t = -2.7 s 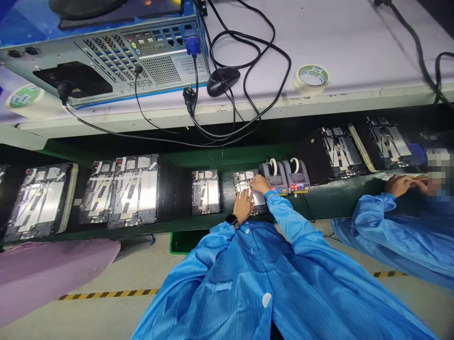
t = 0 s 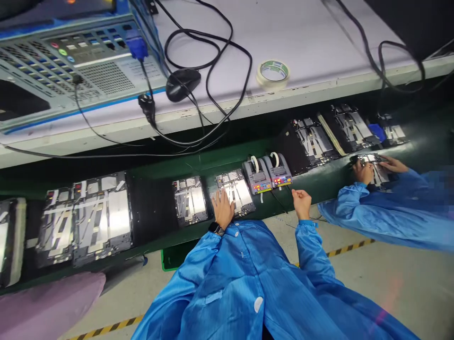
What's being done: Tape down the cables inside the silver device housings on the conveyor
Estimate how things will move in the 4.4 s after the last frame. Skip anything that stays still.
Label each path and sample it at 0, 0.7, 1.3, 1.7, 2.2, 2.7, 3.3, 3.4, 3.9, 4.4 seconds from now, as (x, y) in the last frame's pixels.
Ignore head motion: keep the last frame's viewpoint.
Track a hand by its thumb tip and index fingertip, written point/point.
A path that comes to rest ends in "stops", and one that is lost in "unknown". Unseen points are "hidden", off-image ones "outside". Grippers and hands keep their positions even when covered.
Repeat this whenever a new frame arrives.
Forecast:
short white tape strip: (279, 188) (279, 188) (279, 188) (281, 189) (281, 195) (263, 211) (240, 166) (236, 163) (233, 165) (234, 168)
left hand: (232, 202)/(227, 190) (233, 202)/(229, 190) (232, 202)/(228, 190) (232, 203)/(228, 190) (236, 185)/(231, 174) (242, 177)/(237, 169) stops
right hand: (291, 189)/(293, 193) (280, 186)/(281, 190) (284, 190)/(287, 191) (280, 189)/(287, 190) (282, 196)/(291, 196) (268, 207)/(269, 204) (243, 169)/(243, 163) (240, 169)/(239, 160) (239, 171)/(234, 161) (239, 171)/(234, 162)

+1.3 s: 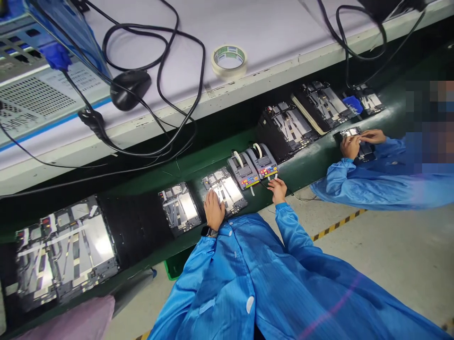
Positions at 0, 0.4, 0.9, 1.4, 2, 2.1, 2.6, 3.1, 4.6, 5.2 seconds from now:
short white tape strip: (270, 179) (269, 179) (270, 185) (254, 204) (223, 164) (218, 161) (216, 164) (218, 167) stops
left hand: (222, 202)/(216, 191) (221, 203)/(215, 191) (222, 184)/(215, 174) (227, 174)/(222, 167) (225, 174)/(222, 167) (225, 174)/(221, 167) stops
right hand: (272, 179)/(275, 180) (268, 179)/(275, 179) (271, 186)/(280, 184) (257, 200)/(258, 197) (226, 167)/(225, 161) (223, 167)/(220, 158) (224, 169)/(217, 160) (223, 169)/(217, 161) (219, 174)/(222, 172) (224, 173)/(226, 170)

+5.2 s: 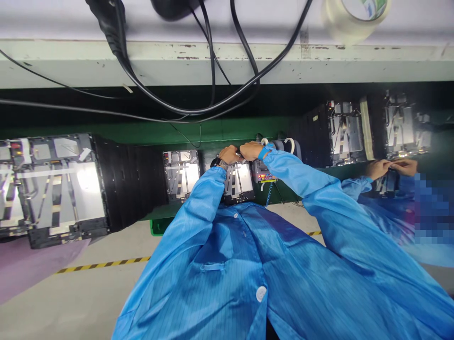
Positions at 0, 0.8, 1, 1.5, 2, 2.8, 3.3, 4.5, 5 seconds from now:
left hand: (243, 161)/(239, 153) (245, 161)/(239, 155) (245, 161)/(239, 154) (245, 163)/(239, 155) (237, 161)/(233, 149) (220, 166)/(217, 162) (220, 165)/(217, 163) (220, 166)/(215, 157) (221, 166)/(220, 160)
right hand: (245, 159)/(247, 156) (243, 159)/(246, 153) (246, 156)/(247, 149) (244, 157)/(246, 148) (247, 152)/(241, 146) (223, 162)/(223, 162) (226, 161)/(222, 157) (226, 169)/(227, 166) (227, 167)/(228, 165)

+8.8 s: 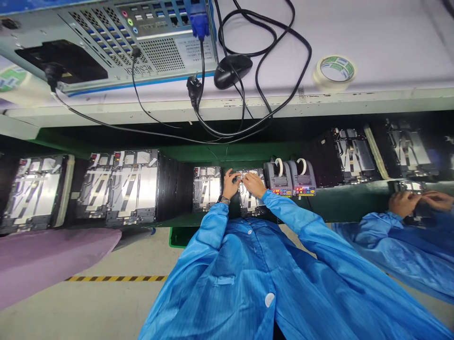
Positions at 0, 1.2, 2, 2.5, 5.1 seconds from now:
long white tape strip: (278, 202) (278, 202) (278, 202) (278, 202) (256, 209)
left hand: (239, 179)/(240, 175) (241, 177)/(241, 175) (242, 179)/(238, 171) (249, 202)/(241, 193) (238, 204)/(234, 200)
right hand: (244, 181)/(244, 182) (267, 205)/(264, 199) (267, 206)/(269, 200) (264, 206)/(267, 199) (261, 215)/(260, 216)

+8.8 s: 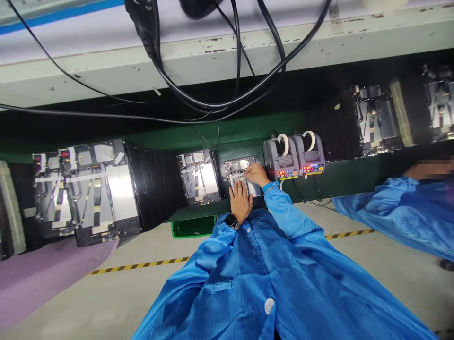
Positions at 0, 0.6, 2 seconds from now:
right hand: (245, 173)/(245, 175) (246, 173)/(246, 175) (247, 173)/(255, 174)

